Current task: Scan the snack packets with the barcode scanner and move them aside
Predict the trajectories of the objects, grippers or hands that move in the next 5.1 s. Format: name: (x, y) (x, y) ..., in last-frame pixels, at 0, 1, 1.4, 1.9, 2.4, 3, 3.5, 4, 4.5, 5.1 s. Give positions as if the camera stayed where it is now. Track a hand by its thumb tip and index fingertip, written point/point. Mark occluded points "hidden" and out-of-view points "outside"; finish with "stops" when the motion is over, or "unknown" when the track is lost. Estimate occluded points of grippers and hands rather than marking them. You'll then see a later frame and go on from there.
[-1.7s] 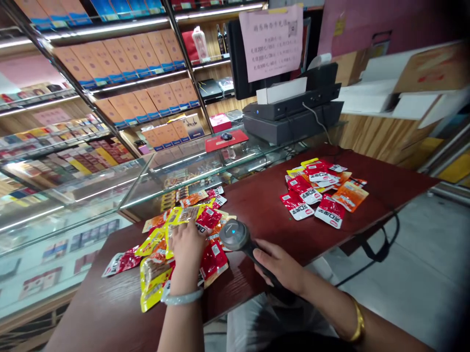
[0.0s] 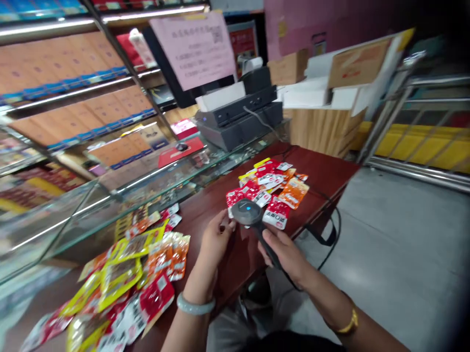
gray handheld barcode scanner: (253, 219) (222, 249) (230, 243) (246, 226) (254, 214) (230, 223) (202, 245) (223, 226) (266, 200) (287, 180)
orange snack packet: (178, 256) (204, 256) (210, 247) (217, 224) (226, 209) (237, 204) stops
orange snack packet: (160, 256) (160, 256) (160, 256) (160, 256) (160, 256) (165, 255) (170, 254) (199, 227) (236, 197) (265, 165)
right hand: (262, 230)/(254, 233) (228, 260)/(226, 256) (238, 253)/(232, 251) (256, 235)/(246, 235) (264, 221)/(256, 226) (237, 230)/(240, 239) (208, 252)/(211, 257) (232, 234)/(231, 240) (276, 204)/(267, 213) (296, 186)/(288, 197)

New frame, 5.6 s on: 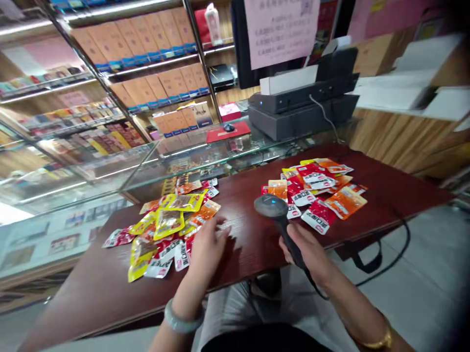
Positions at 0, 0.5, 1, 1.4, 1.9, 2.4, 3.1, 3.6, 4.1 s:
gray handheld barcode scanner: (277, 213) (234, 240) (241, 239) (242, 231) (281, 208) (313, 195) (247, 230) (256, 229) (258, 225)
red and white snack packet: (187, 248) (201, 244) (205, 237) (214, 219) (253, 203) (287, 177) stops
orange snack packet: hidden hidden (199, 251) (199, 251) (199, 251) (199, 251) (208, 240) (222, 242) (218, 210)
left hand: (228, 227)/(225, 222) (202, 249)/(188, 245) (204, 242)/(192, 240) (214, 224)/(205, 221) (254, 203)/(245, 199) (287, 180)/(285, 173) (211, 242)/(196, 238) (218, 241)/(214, 223) (220, 211)/(212, 210)
right hand: (287, 223)/(285, 235) (241, 249)/(237, 251) (249, 249)/(244, 251) (255, 242)/(246, 241) (293, 218)/(278, 220) (325, 205)/(309, 211) (255, 239)/(253, 245) (264, 240)/(260, 247) (269, 237)/(264, 243)

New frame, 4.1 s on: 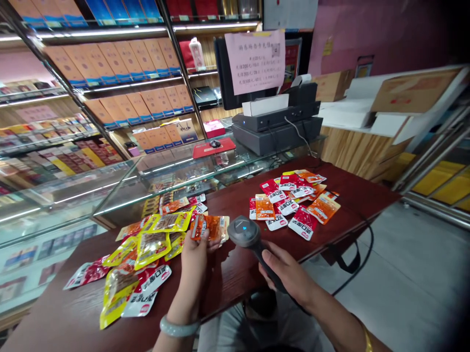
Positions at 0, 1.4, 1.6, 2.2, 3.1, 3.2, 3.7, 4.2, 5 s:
gray handheld barcode scanner: (250, 239) (265, 227) (258, 231) (259, 233) (273, 221) (282, 214) (309, 205) (253, 224) (200, 239)
orange snack packet: (209, 228) (282, 185) stops
orange snack packet: hidden (199, 222) (201, 223) (226, 234) (239, 212) (251, 204) (299, 176) stops
yellow snack packet: (168, 222) (168, 222) (168, 222) (168, 222) (168, 222) (168, 222) (168, 222) (168, 222) (177, 232)
left hand: (211, 229)/(202, 229) (222, 233)/(211, 220) (221, 240)/(208, 227) (220, 243)/(212, 238) (246, 212)/(235, 212) (254, 207)/(244, 207) (292, 181)/(283, 176) (237, 220)/(231, 215) (193, 249)/(196, 232)
right hand: (262, 250)/(257, 257) (275, 237)/(267, 237) (268, 241)/(260, 243) (269, 243)/(261, 245) (288, 229)/(272, 229) (296, 224)/(279, 223) (323, 214)/(301, 216) (263, 233)/(258, 242) (205, 245)/(210, 255)

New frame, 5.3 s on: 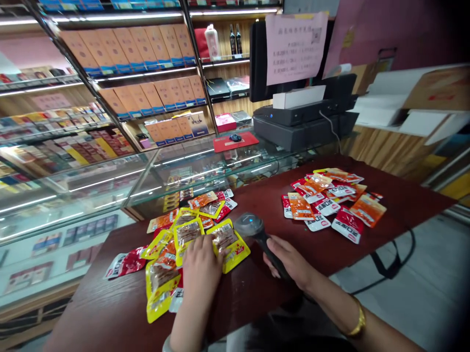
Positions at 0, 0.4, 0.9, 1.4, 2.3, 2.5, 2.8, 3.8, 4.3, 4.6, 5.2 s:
gray handheld barcode scanner: (255, 232) (261, 238) (286, 237) (293, 242) (331, 224) (337, 219) (325, 224) (274, 220) (273, 222) (283, 225) (290, 225)
yellow snack packet: (228, 244) (232, 248) (235, 243) (243, 236) (285, 202) (295, 187) (284, 195) stops
orange snack packet: (203, 200) (203, 200) (203, 200) (203, 200) (203, 200) (203, 200) (203, 200) (204, 200) (228, 223) (240, 216) (248, 213)
red and white snack packet: (223, 196) (223, 196) (223, 196) (223, 196) (223, 196) (223, 196) (223, 196) (227, 197) (252, 231) (258, 230) (258, 230)
yellow snack packet: (212, 208) (212, 208) (212, 208) (212, 208) (212, 208) (212, 208) (212, 208) (217, 216) (220, 220) (231, 235) (227, 233)
red and white snack packet: (226, 208) (226, 208) (226, 208) (226, 208) (226, 208) (226, 208) (226, 208) (235, 207) (259, 247) (263, 244) (263, 244)
left hand: (225, 247)/(216, 241) (232, 255)/(214, 247) (235, 258)/(218, 245) (245, 249)/(237, 250) (302, 211)/(286, 210) (304, 201)/(292, 195) unknown
right hand: (267, 239)/(267, 252) (274, 246)/(267, 252) (302, 249)/(290, 256) (314, 252)/(291, 251) (357, 236)/(321, 233) (364, 232)/(327, 228) (348, 238)/(320, 234) (288, 228)/(279, 238) (285, 225)/(283, 240) (296, 230)/(295, 245) (308, 232)/(303, 248)

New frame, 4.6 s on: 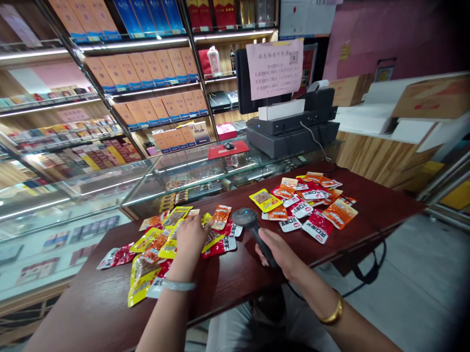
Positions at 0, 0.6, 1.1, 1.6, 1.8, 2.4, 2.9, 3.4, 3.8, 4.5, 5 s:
gray handheld barcode scanner: (250, 224) (256, 224) (267, 223) (290, 217) (295, 214) (284, 221) (271, 228) (255, 231) (253, 235) (287, 229) (261, 244)
orange snack packet: (220, 217) (227, 214) (236, 196) (267, 191) (301, 191) stops
red and white snack packet: (232, 229) (232, 229) (232, 229) (234, 228) (234, 228) (236, 228) (237, 223) (229, 201) (230, 202) (274, 209) (274, 209)
left hand: (209, 221)/(201, 217) (221, 215)/(217, 215) (227, 201)/(226, 200) (264, 189)/(260, 194) (280, 182)/(274, 185) (231, 222)/(227, 214) (227, 220)/(221, 222) (220, 207)/(219, 209) (221, 207)/(221, 209) (254, 220)/(248, 208) (222, 256)/(209, 237)
right hand: (259, 228)/(260, 243) (268, 230)/(266, 246) (280, 231)/(267, 233) (304, 226)/(287, 230) (308, 224)/(292, 228) (295, 231)/(283, 232) (281, 238)/(273, 243) (267, 241)/(257, 239) (265, 246)/(255, 248) (297, 244)/(283, 243) (273, 257)/(263, 251)

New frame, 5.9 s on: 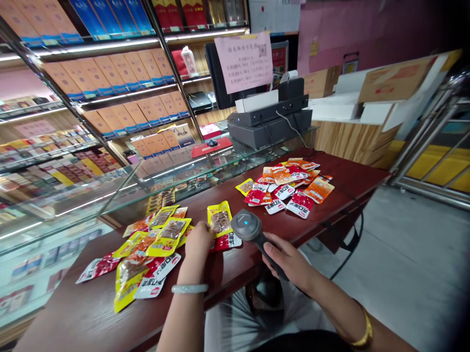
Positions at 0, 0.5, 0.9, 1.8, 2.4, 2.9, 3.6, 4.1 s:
gray handheld barcode scanner: (253, 231) (260, 229) (263, 224) (272, 210) (261, 221) (257, 228) (269, 208) (260, 216)
yellow snack packet: (220, 219) (225, 213) (228, 206) (256, 180) (249, 176) stops
red and white snack packet: (227, 242) (227, 242) (227, 242) (227, 242) (228, 237) (222, 211) (253, 185) (255, 181)
left hand: (215, 229)/(210, 232) (219, 211)/(216, 218) (222, 204)/(219, 204) (245, 188)/(243, 187) (222, 246)/(214, 236) (218, 215)/(218, 216) (247, 187)/(246, 190) (205, 218)/(204, 213)
right hand: (263, 241)/(255, 237) (272, 239)/(261, 236) (276, 235)/(263, 235) (285, 219)/(276, 226) (273, 230)/(263, 231) (269, 238)/(263, 247) (280, 216)/(270, 225) (271, 225)/(267, 233)

